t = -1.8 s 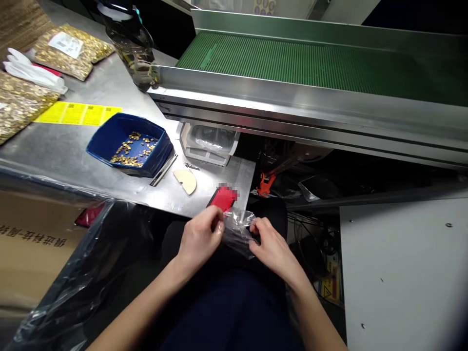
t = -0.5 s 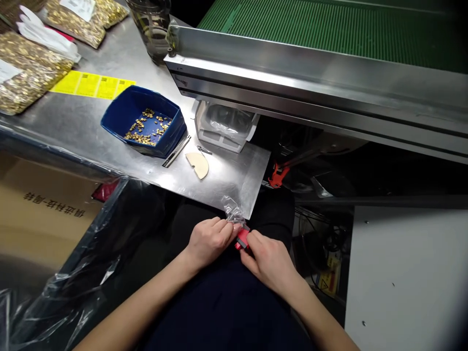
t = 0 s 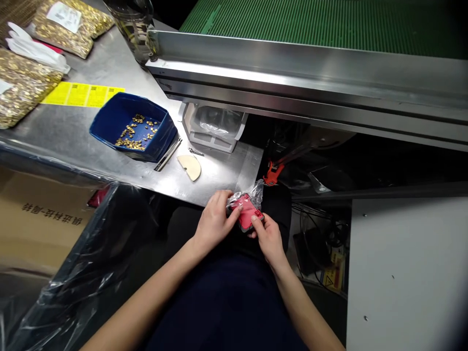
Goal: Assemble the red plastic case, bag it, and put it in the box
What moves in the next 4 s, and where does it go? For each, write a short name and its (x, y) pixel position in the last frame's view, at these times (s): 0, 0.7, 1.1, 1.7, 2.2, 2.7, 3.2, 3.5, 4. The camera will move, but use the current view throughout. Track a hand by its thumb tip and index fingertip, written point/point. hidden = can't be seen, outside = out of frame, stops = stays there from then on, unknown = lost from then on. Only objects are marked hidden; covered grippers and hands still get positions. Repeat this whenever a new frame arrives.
red plastic case: (247, 214) (251, 209) (241, 209) (237, 211) (222, 213) (226, 225) (202, 273) (211, 279) (195, 286)
small clear plastic bag: (247, 202) (248, 195) (241, 205) (238, 209) (229, 212) (228, 220) (205, 267) (212, 275) (195, 282)
left hand: (237, 207)/(235, 200) (231, 214)/(234, 218) (237, 228)/(238, 228) (228, 209)/(231, 209) (208, 212)/(212, 208) (220, 218)/(230, 217) (225, 252)/(233, 246) (225, 254)/(231, 243) (185, 301)/(203, 246)
right hand: (253, 218)/(253, 227) (265, 215)/(257, 219) (246, 218)/(244, 224) (247, 201)/(248, 191) (254, 201)/(248, 201) (252, 198)/(250, 202) (228, 245)/(226, 246) (225, 244)/(220, 246) (222, 276)/(209, 281)

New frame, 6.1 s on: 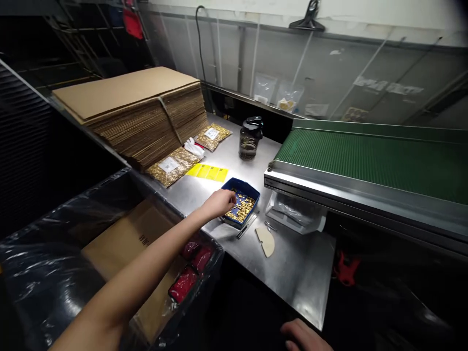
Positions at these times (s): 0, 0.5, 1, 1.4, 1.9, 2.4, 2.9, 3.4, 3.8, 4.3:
small brass insert: hidden hidden (245, 193) (329, 287) (371, 327) (385, 343) (376, 332) (377, 344) outside outside
left hand: (235, 206)/(233, 207) (244, 203)/(240, 200) (250, 198)/(246, 197) (335, 295)/(319, 285) (374, 336)/(358, 323) (385, 346)/(376, 339) (372, 329)/(363, 319) (380, 340)/(362, 323) outside (319, 325)/(324, 302)

